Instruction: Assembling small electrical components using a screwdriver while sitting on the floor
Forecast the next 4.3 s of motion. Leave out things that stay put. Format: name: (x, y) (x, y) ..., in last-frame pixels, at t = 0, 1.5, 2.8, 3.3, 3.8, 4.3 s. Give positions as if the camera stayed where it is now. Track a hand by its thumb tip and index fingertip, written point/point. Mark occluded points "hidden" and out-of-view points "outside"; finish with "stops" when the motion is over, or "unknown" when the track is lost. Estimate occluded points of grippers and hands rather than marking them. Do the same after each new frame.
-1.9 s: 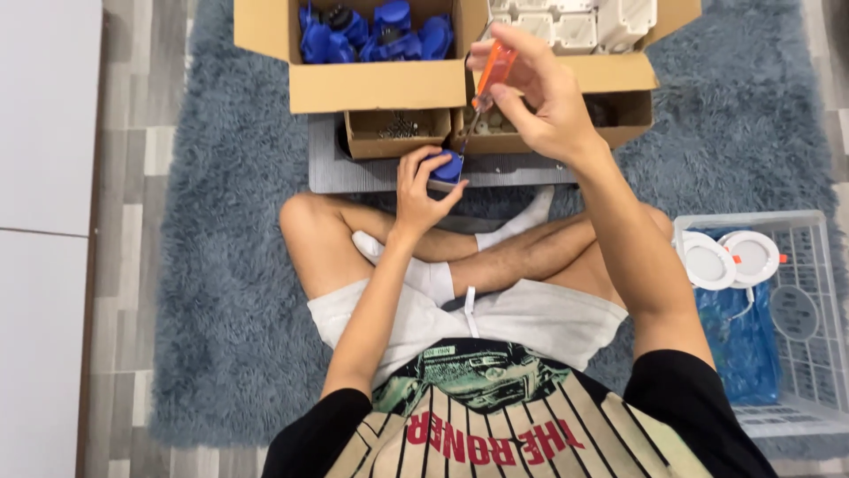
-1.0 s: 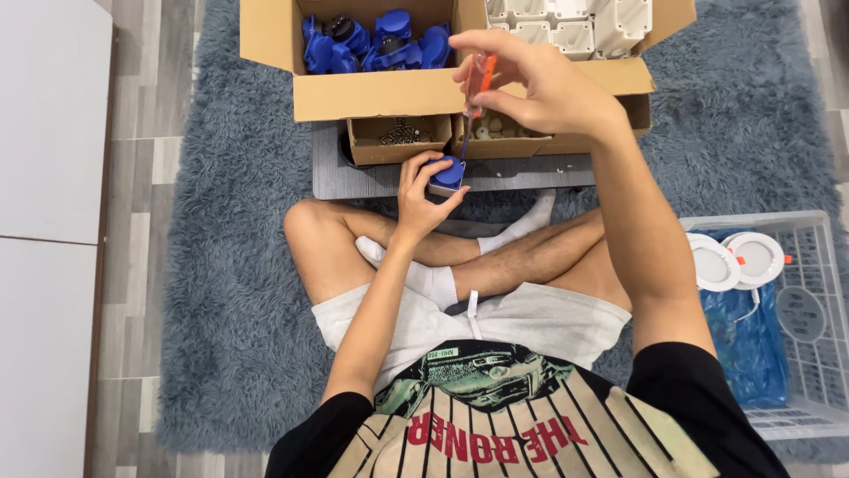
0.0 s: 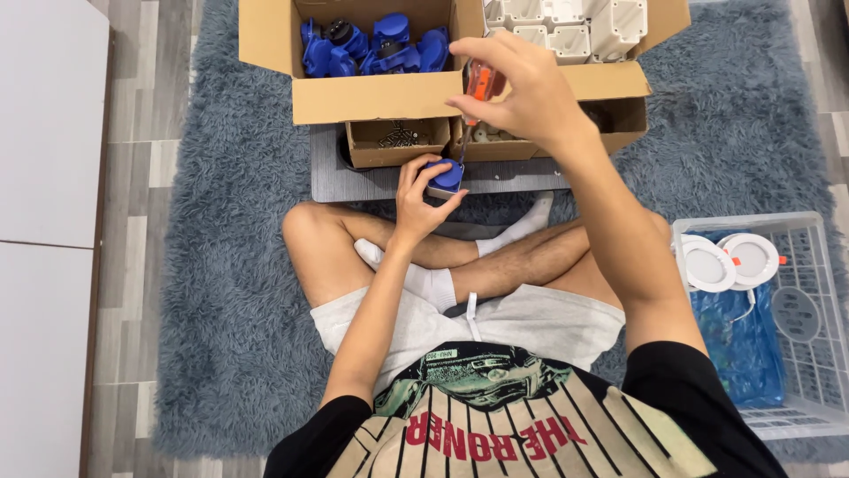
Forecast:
right hand: (452, 98)/(456, 48) (454, 101)/(461, 54) (485, 113)/(452, 52) (446, 93)/(451, 44) (462, 106)/(451, 47) (482, 108)/(456, 50)

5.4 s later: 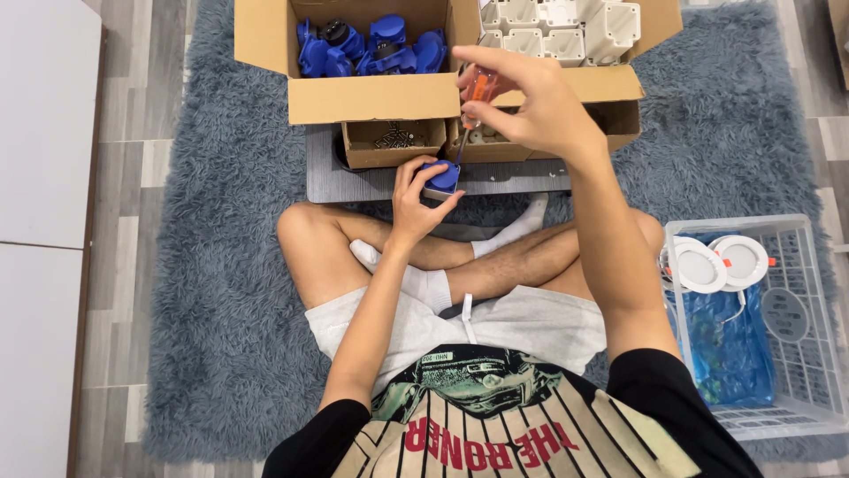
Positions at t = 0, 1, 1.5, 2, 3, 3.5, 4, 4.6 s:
orange-handled screwdriver: (471, 121) (469, 118) (478, 107) (457, 124) (500, 141) (510, 150) (508, 167) (523, 175)
small metal screw: hidden hidden hidden hidden (402, 138) (407, 147) (402, 170) (419, 196)
left hand: (459, 193)/(444, 167) (458, 193)/(444, 167) (457, 194)/(443, 167) (439, 195)/(435, 165) (405, 152)/(399, 130) (401, 154)/(406, 147) (395, 174)/(394, 167) (417, 202)/(413, 198)
right hand: (468, 112)/(457, 51) (453, 99)/(472, 50) (499, 94)/(523, 59) (455, 131)/(471, 109) (541, 142)/(561, 125) (566, 149)/(585, 136) (572, 167)/(585, 153) (560, 169)/(590, 140)

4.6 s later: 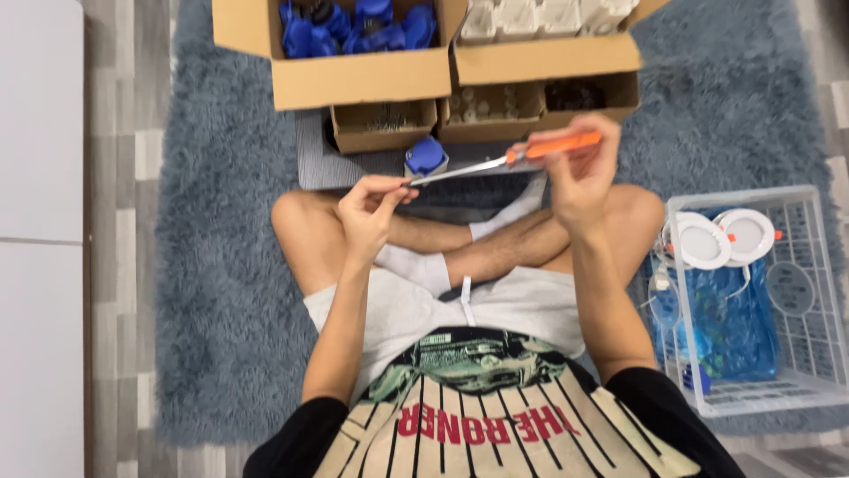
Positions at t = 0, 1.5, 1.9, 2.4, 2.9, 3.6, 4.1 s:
orange-handled screwdriver: (509, 158) (459, 109) stops
left hand: (405, 190)/(400, 185) (439, 181)/(426, 160) stops
right hand: (547, 151)/(578, 119) (448, 98)/(457, 40) (469, 118)/(444, 51) (429, 109)/(445, 53) (461, 127)/(442, 63) (469, 124)/(439, 64) (433, 96)/(448, 49)

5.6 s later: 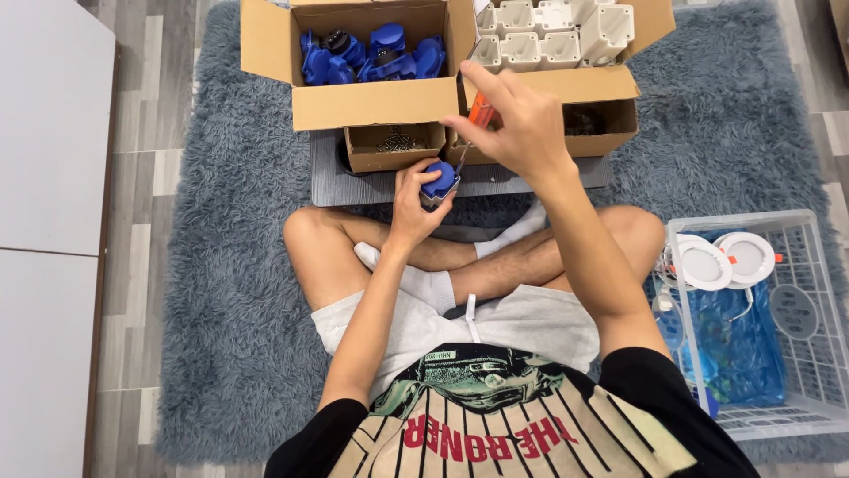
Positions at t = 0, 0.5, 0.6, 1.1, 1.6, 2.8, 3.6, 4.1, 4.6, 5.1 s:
orange-handled screwdriver: (475, 127) (475, 128) (475, 127) (475, 134) (479, 128) (470, 122) (464, 125) (468, 132) (514, 181) (513, 198)
blue-capped socket with white housing: (440, 182) (440, 182) (441, 181) (441, 182) (441, 180) (433, 174) (434, 173) (434, 164) (443, 158) (443, 158)
small metal screw: hidden hidden hidden hidden hidden hidden hidden hidden (414, 182) (423, 201)
left hand: (452, 196)/(437, 175) (452, 195)/(438, 175) (453, 196)/(438, 175) (453, 196)/(438, 175) (453, 197)/(438, 175) (452, 193)/(440, 173) (454, 199)/(438, 173) (459, 201)/(432, 174) (414, 192)/(408, 170) (416, 204)/(416, 198)
right hand: (448, 114)/(465, 65) (465, 123)/(463, 70) (455, 117)/(464, 70) (485, 138)/(461, 88) (476, 136)/(468, 76) (455, 115)/(474, 67) (468, 135)/(490, 116) (474, 142)/(490, 125) (563, 175)/(586, 168) (558, 192)/(578, 183)

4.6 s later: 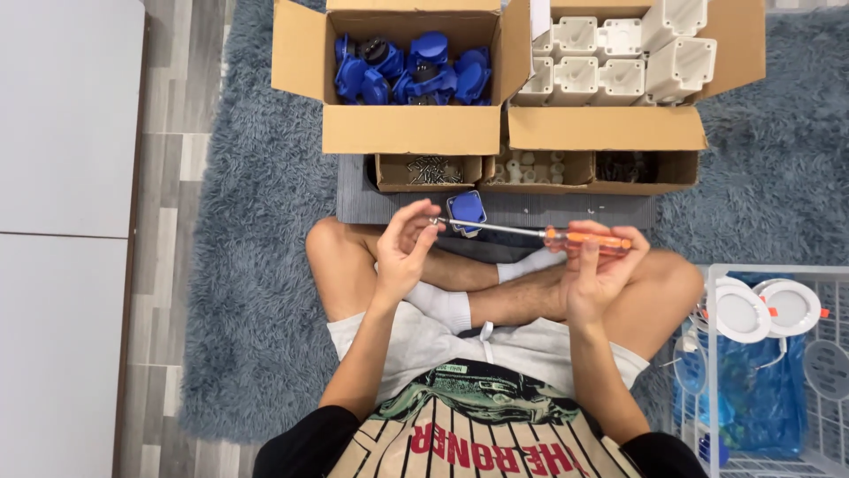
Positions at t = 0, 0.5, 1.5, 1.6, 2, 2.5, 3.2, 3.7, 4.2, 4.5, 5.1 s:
orange-handled screwdriver: (541, 234) (538, 246) (599, 259) (598, 261) (597, 261) (595, 260) (599, 239) (556, 204) (518, 199) (509, 205) (497, 207)
small metal screw: (435, 219) (442, 237) (484, 291) (483, 292) (485, 286) (483, 282) (499, 253) (488, 220) hidden hidden hidden
left hand: (434, 230)/(430, 205) (434, 238)/(435, 232) (561, 445)/(571, 448) (561, 454)/(572, 460) (559, 443)/(567, 451) (557, 436)/(564, 447) (549, 418)/(563, 425) (463, 256)/(456, 241) (484, 234)/(468, 205) stops
right hand: (596, 240)/(623, 234) (587, 251)/(612, 242) (659, 251)/(683, 218) (666, 250)/(688, 219) (668, 251)/(689, 225) (661, 250)/(687, 225) (635, 234)/(688, 209) (581, 202)/(629, 170) (528, 198)/(562, 157) (514, 207)/(540, 169) (495, 211)/(495, 178)

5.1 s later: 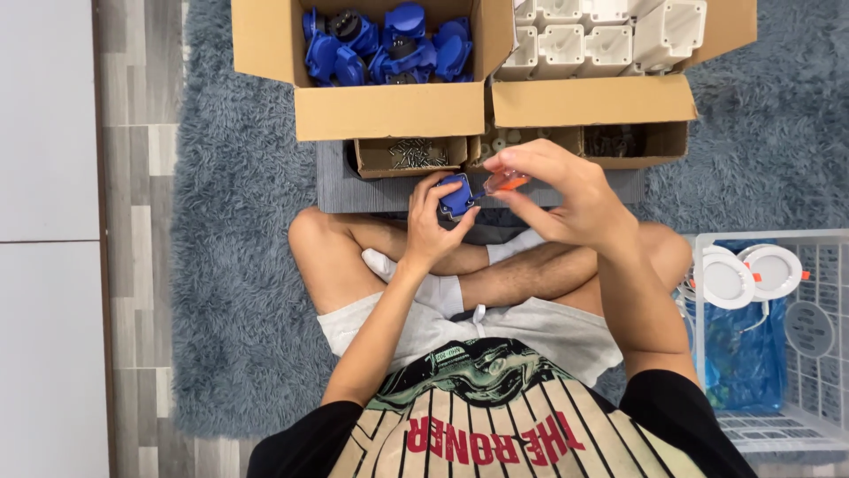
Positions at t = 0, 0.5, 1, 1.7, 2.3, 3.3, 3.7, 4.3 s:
right hand: (496, 190)/(497, 155) (503, 193)/(483, 153) (473, 187)/(481, 139) (474, 180)/(482, 133) (476, 184)/(476, 140) (496, 191)/(474, 149) (478, 183)/(482, 141) (493, 194)/(482, 159)

